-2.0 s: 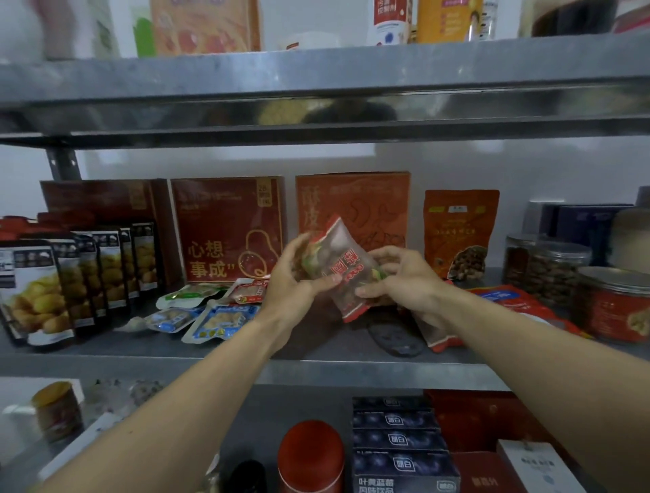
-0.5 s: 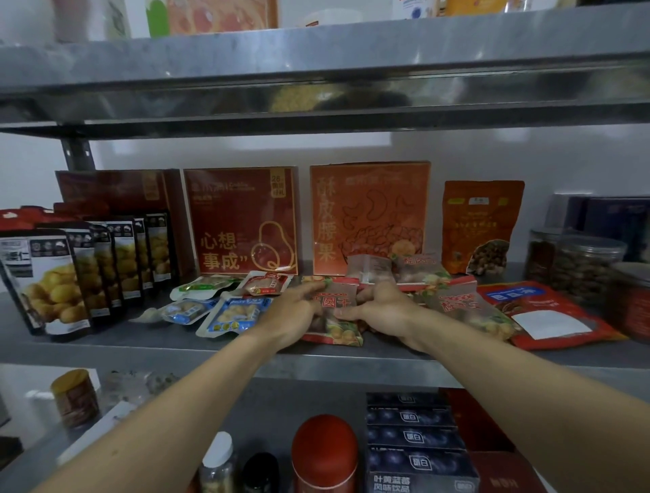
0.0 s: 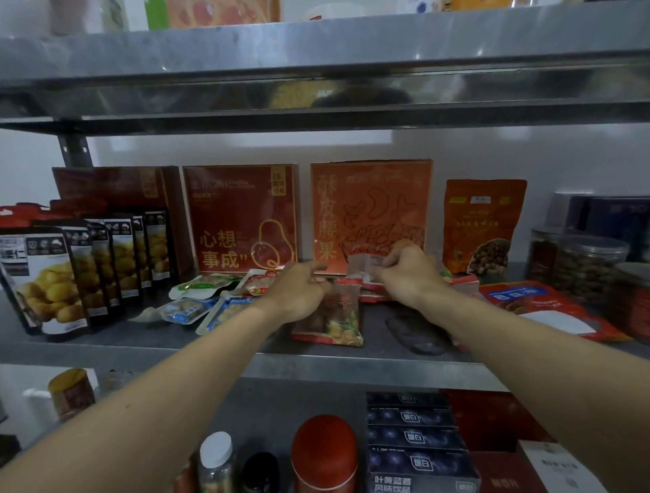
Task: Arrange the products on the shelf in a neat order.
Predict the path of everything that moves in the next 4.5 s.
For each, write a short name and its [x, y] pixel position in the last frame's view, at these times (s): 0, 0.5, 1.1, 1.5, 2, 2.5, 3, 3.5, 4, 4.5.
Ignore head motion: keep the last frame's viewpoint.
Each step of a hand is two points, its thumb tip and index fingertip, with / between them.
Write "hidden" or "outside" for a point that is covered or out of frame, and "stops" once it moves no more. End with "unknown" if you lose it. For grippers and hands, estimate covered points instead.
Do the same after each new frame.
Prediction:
clear dried longan packet with red trim: [366, 271] [365, 269] [362, 236] [360, 231] [348, 250] [318, 279] [319, 277] [315, 277] stops
clear dried longan packet with red trim: [415, 270] [415, 270] [415, 270] [415, 270] [415, 270] [415, 270] [415, 270] [412, 266] [409, 263] [403, 214]
left hand: [336, 282]/[329, 264] [352, 269]/[357, 259] [360, 233]/[360, 222] [343, 200]/[352, 203] [345, 237]/[332, 217] [312, 271]/[322, 263] [326, 294]/[334, 267] [348, 293]/[351, 270] [381, 295]/[382, 275] [384, 228]/[380, 210]
right hand: [369, 266]/[379, 276] [363, 276]/[381, 269] [361, 221]/[376, 221] [364, 230]/[371, 221] [351, 237]/[361, 241] [322, 261]/[330, 267] [327, 280]/[321, 264] [382, 268]/[386, 250] [392, 272]/[418, 268] [388, 240]/[405, 211]

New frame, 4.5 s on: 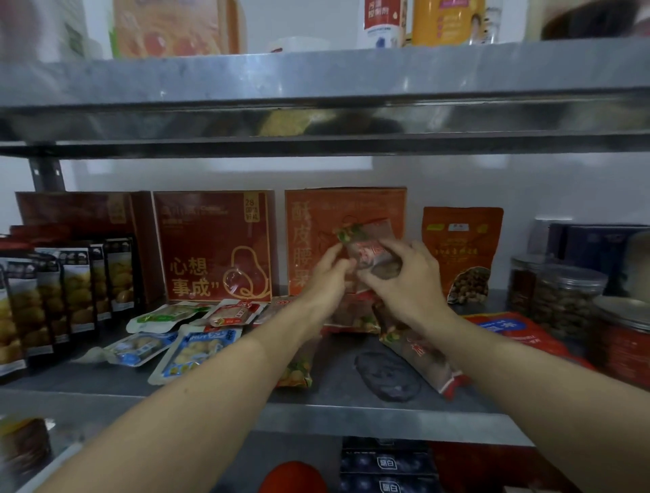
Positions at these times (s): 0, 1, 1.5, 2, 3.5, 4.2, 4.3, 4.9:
clear dried longan packet with red trim: [369, 248] [344, 325] [333, 357] [329, 363] [342, 346] [357, 366] [359, 369] [339, 359]
clear dried longan packet with red trim: [424, 356] [424, 356] [424, 356] [424, 356] [435, 363] [427, 362] [425, 360] [411, 366]
left hand: [355, 260]/[352, 240] [351, 297]/[341, 293] [336, 350]/[316, 324] [332, 355]/[311, 334] [421, 363]/[410, 329] [402, 334]/[395, 308] [386, 328]/[377, 302] [360, 339]/[358, 314]
right hand: [357, 273]/[376, 242] [351, 314]/[353, 281] [349, 331]/[342, 317] [347, 334]/[340, 321] [417, 369]/[427, 365] [420, 326]/[413, 304] [411, 317]/[418, 297] [368, 331]/[387, 315]

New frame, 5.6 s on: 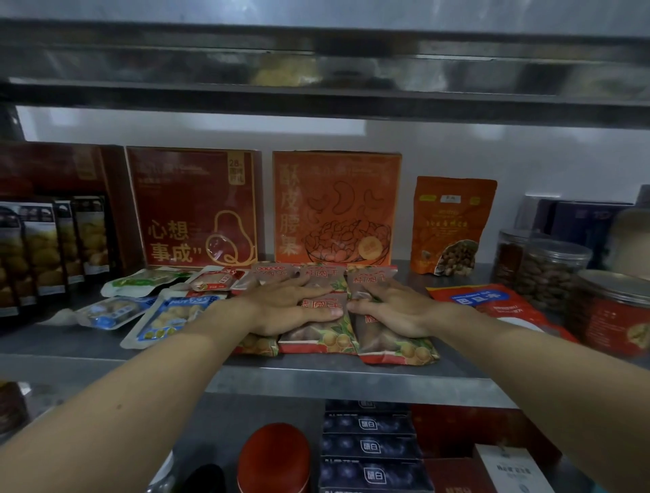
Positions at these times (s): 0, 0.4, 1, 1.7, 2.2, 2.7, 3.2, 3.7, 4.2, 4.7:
clear dried longan packet with red trim: [319, 326] [318, 326] [338, 325] stops
clear dried longan packet with red trim: [392, 335] [392, 336] [426, 334] stops
red nut pouch with blue label: [498, 307] [498, 307] [489, 313] [478, 320] [462, 320] [502, 258] [515, 258] [527, 266] [525, 264] [512, 260]
yellow nut pouch with cat picture: hidden hidden hidden hidden hidden [489, 326] [508, 333] [510, 331] [602, 361] [602, 361]
left hand: [339, 311]/[334, 285] [344, 307]/[336, 280] [396, 288]/[393, 241] [485, 318]/[464, 291] [483, 324]/[453, 306] [445, 276]/[454, 246] [471, 323]/[465, 313] [438, 325]/[455, 322] [512, 275]/[522, 248] [494, 252]/[493, 239]
right hand: [344, 303]/[358, 282] [348, 294]/[361, 284] [418, 290]/[430, 250] [490, 314]/[495, 293] [469, 316]/[484, 299] [524, 246]/[550, 217] [536, 243]/[561, 215] [546, 251]/[568, 223] [536, 249]/[567, 216] [546, 236]/[567, 199]

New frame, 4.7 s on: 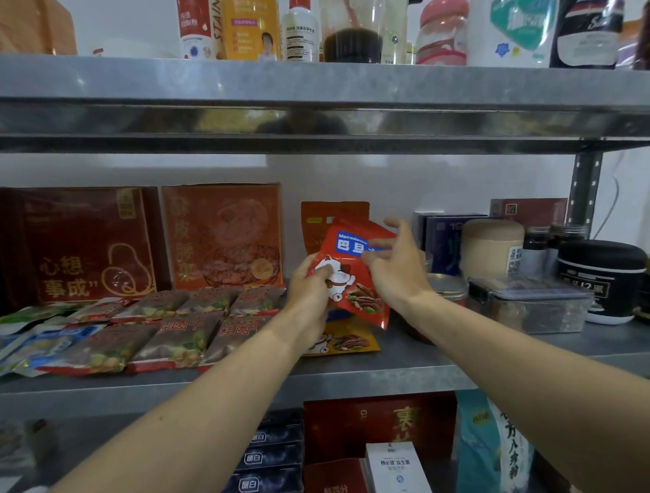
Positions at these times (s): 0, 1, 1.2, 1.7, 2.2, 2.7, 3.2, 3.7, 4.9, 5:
red nut pouch with blue label: [352, 270] [342, 318] [343, 319] [341, 320] [344, 312] stops
left hand: [331, 265]/[333, 254] [333, 319]/[326, 316] [331, 322]/[323, 320] [335, 320]/[325, 315] [353, 268]/[341, 254] [359, 258]/[352, 236] [376, 250]/[380, 233] [381, 250]/[379, 245] [380, 247]/[386, 239] [384, 253]/[391, 246]
right hand: [364, 249]/[382, 217] [371, 309]/[366, 317] [370, 310]/[366, 320] [358, 306]/[367, 310] [359, 261]/[369, 245] [369, 255]/[382, 231] [389, 241]/[402, 239] [385, 245]/[394, 250] [389, 256]/[400, 257] [387, 257]/[404, 257]

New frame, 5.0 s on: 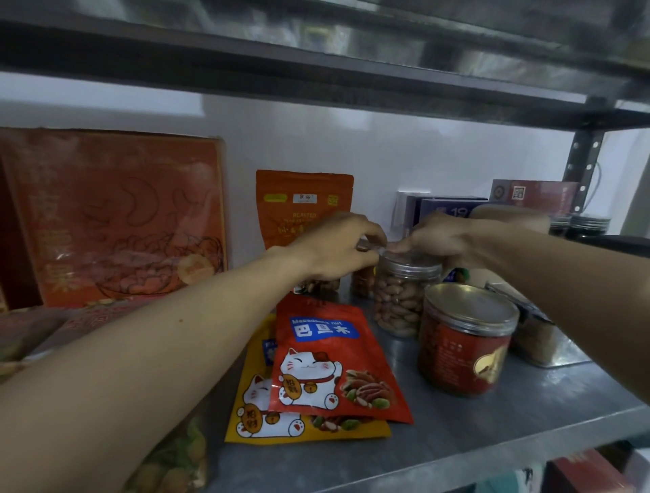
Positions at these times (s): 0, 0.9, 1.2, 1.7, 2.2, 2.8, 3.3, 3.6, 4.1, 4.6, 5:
clear jar of almonds: [405, 293] [433, 272] [375, 244] stops
clear nut jar with dark red and gold label: [366, 272] [388, 296] [395, 295] [394, 293] [398, 292] [411, 277] stops
red-labelled nut can with metal lid: [466, 338] [466, 338] [466, 338] [466, 338] [466, 338] [450, 353] [439, 353] [437, 346] [442, 342] [452, 344] [454, 346]
left hand: [380, 251]/[387, 240] [395, 285]/[387, 248] [399, 283]/[392, 246] [393, 282]/[389, 242] [399, 289]/[393, 234] [448, 342]/[441, 300] [421, 340]/[422, 303] [460, 381]/[407, 283] [470, 391]/[417, 280] [483, 390]/[420, 283] [406, 340]/[366, 279]
right hand: [381, 256]/[399, 254] [382, 248]/[414, 261] [392, 245]/[418, 263] [397, 243]/[424, 257] [420, 251]/[447, 261] [428, 293]/[447, 304] [418, 292]/[441, 303] [418, 298]/[435, 285] [445, 265]/[408, 279] [445, 266]/[413, 280] [424, 244]/[430, 211]

